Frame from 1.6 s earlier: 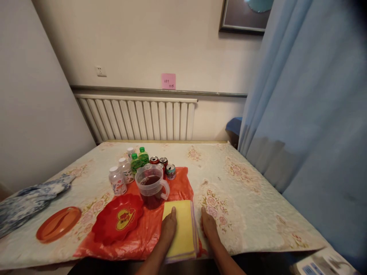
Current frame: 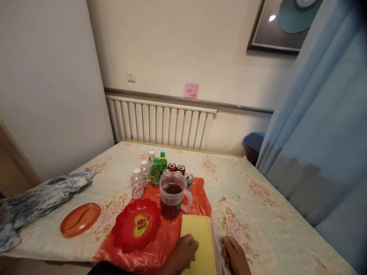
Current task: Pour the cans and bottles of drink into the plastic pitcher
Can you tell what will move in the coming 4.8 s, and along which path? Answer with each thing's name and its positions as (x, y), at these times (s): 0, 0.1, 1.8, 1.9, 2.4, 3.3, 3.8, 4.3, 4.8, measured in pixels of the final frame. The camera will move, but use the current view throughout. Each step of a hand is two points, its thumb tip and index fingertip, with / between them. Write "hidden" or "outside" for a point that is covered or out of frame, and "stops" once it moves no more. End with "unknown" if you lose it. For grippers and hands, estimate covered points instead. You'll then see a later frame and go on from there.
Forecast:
green soda can: (189, 181) (189, 181) (200, 186) (202, 192) (189, 203) (159, 228) (149, 210) (146, 207) (146, 207)
left hand: (199, 243)/(195, 249) (185, 236)/(181, 242) unknown
right hand: (223, 237)/(224, 251) (220, 235)/(223, 246) (198, 190)/(197, 175) (203, 196)/(200, 179) unknown

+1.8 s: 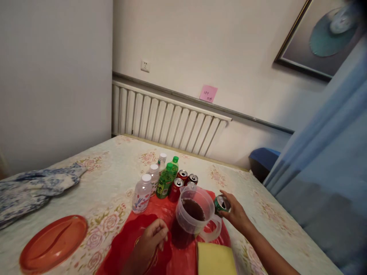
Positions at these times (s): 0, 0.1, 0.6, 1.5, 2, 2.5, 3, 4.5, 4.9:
green soda can: (221, 205) (228, 214) (214, 229) (178, 268) (160, 234) (157, 230) stops
clear plastic pitcher: (192, 217) (192, 217) (192, 217) (192, 217) (192, 217) (191, 216) (190, 216) (195, 225) (193, 226)
right hand: (222, 210)/(219, 191) (234, 222)/(226, 198) unknown

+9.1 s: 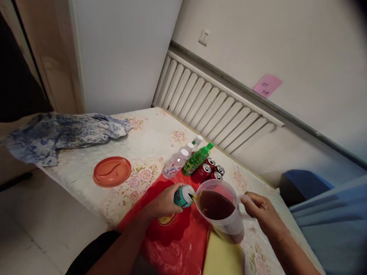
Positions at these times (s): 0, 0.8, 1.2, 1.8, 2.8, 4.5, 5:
clear plastic pitcher: (221, 209) (221, 210) (220, 210) (220, 210) (220, 211) (225, 200) (225, 199)
right hand: (240, 197)/(252, 210) (239, 197)/(252, 210) (239, 197)/(252, 210) (239, 198)/(252, 211) (239, 198)/(251, 212) (258, 216)/(252, 221) (202, 230)/(205, 223)

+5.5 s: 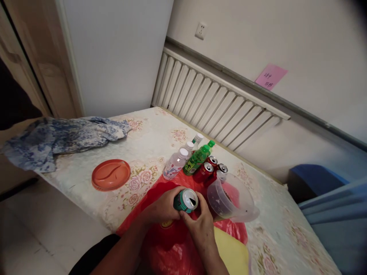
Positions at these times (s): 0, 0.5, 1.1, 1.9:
green soda can: (185, 202) (186, 202) (190, 204) (226, 244)
left hand: (183, 214)/(192, 192) (183, 215)/(192, 191) (182, 222)/(189, 189) (183, 242)/(181, 242)
right hand: (185, 210)/(194, 193) (184, 210)/(193, 194) (189, 210)/(198, 196) (226, 253)/(232, 229)

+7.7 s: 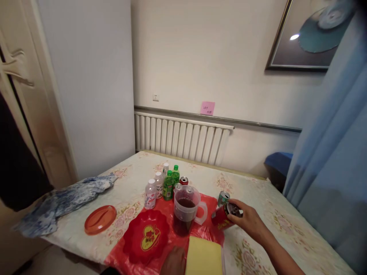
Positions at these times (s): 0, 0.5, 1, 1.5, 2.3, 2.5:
red cola can with black rim: (225, 215) outside outside outside stops
left hand: (184, 259)/(187, 257) outside/(196, 249) outside/(192, 258) outside/(183, 251) stops
right hand: (231, 214)/(227, 201) outside/(192, 262) outside/(189, 246) outside/(184, 256) outside/(178, 266) outside/(179, 262)

